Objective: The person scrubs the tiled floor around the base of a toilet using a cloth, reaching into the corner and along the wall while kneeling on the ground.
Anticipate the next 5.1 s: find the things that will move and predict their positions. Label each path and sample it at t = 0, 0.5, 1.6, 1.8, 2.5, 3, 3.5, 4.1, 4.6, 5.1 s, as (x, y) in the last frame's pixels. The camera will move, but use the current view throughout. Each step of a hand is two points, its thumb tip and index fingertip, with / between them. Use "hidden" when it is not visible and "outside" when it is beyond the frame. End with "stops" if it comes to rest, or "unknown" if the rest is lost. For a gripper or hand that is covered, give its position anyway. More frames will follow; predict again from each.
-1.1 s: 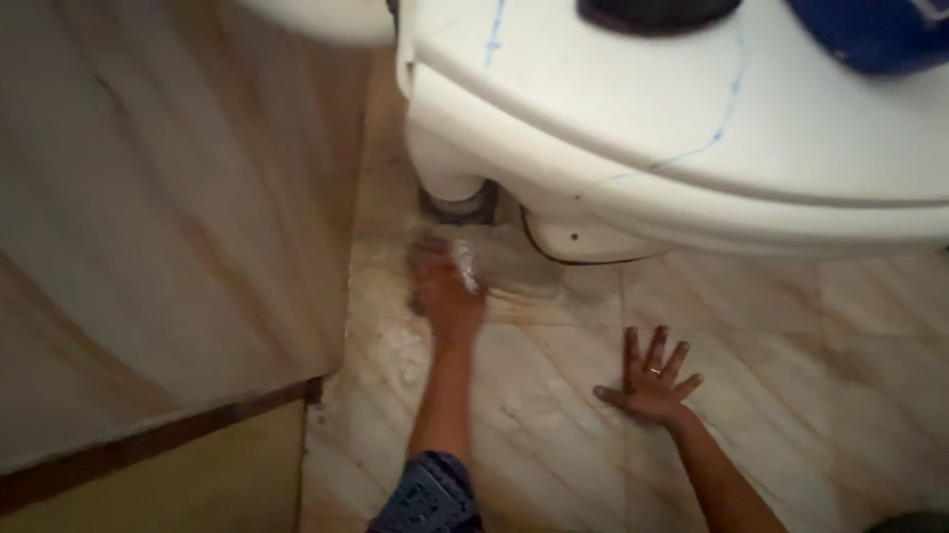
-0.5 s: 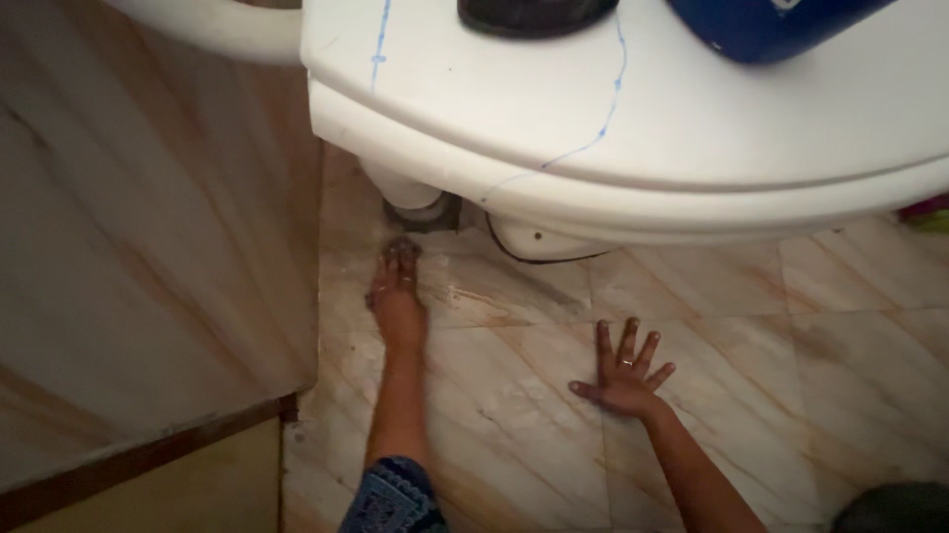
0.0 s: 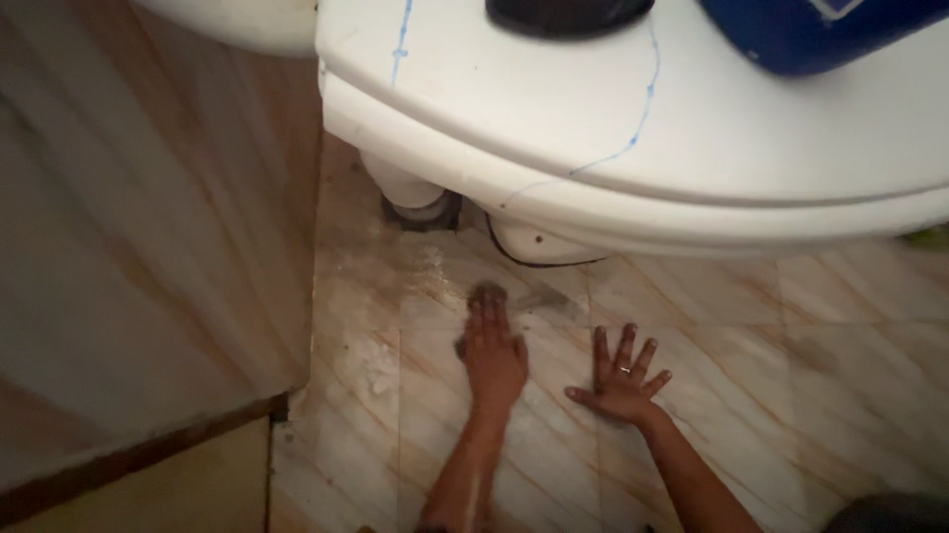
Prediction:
small dark grey scrubbing cloth: (483, 302) (468, 234) (459, 236) (457, 237) hidden hidden hidden hidden hidden hidden
left hand: (518, 333)/(499, 292) (487, 259)/(483, 224) (478, 222)/(477, 203) (473, 247)/(469, 219) unknown

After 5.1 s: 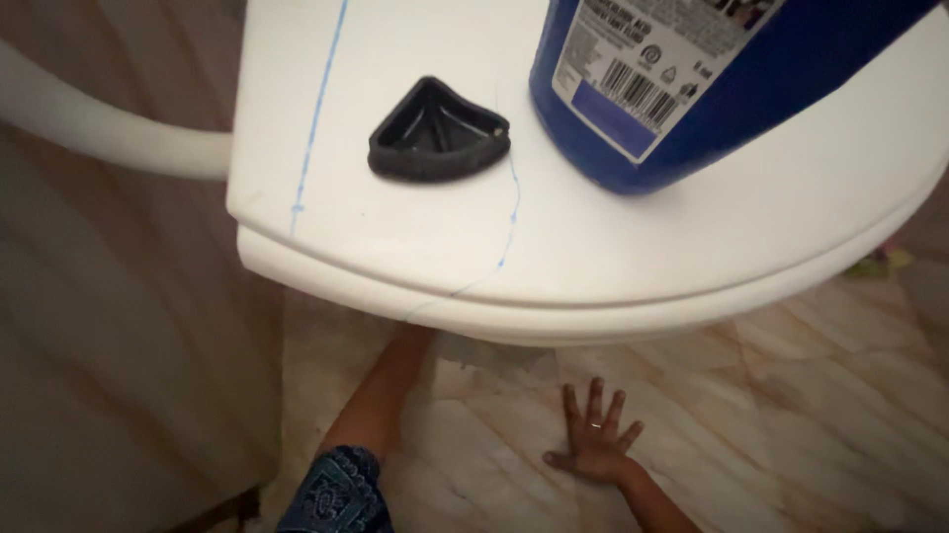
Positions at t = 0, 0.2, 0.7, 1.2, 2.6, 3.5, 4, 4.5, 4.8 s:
small dark grey scrubbing cloth: hidden hidden hidden hidden (468, 395) (410, 363) (575, 352) (645, 355) (483, 392)
right hand: (542, 463)/(568, 388) (538, 465)/(563, 389) (536, 468)/(563, 392) (534, 465)/(561, 389) (486, 421)/(470, 394) (417, 390)/(408, 360) (554, 382)/(553, 343) (615, 377)/(615, 342) (518, 406)/(514, 376)

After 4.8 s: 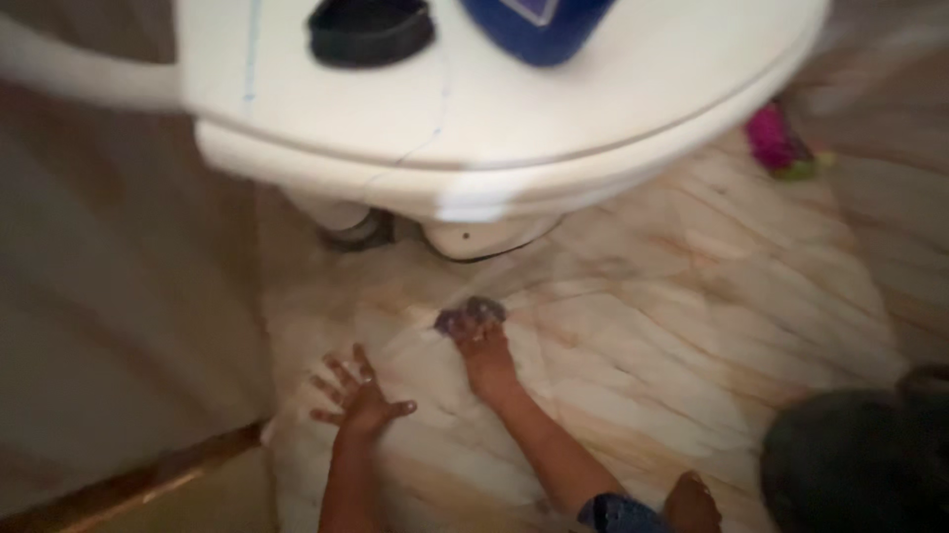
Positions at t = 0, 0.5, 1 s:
small dark grey scrubbing cloth: (470, 315) (601, 279) (525, 283)
right hand: (503, 324)/(496, 297) (574, 301)/(580, 268) (522, 309)/(507, 283)

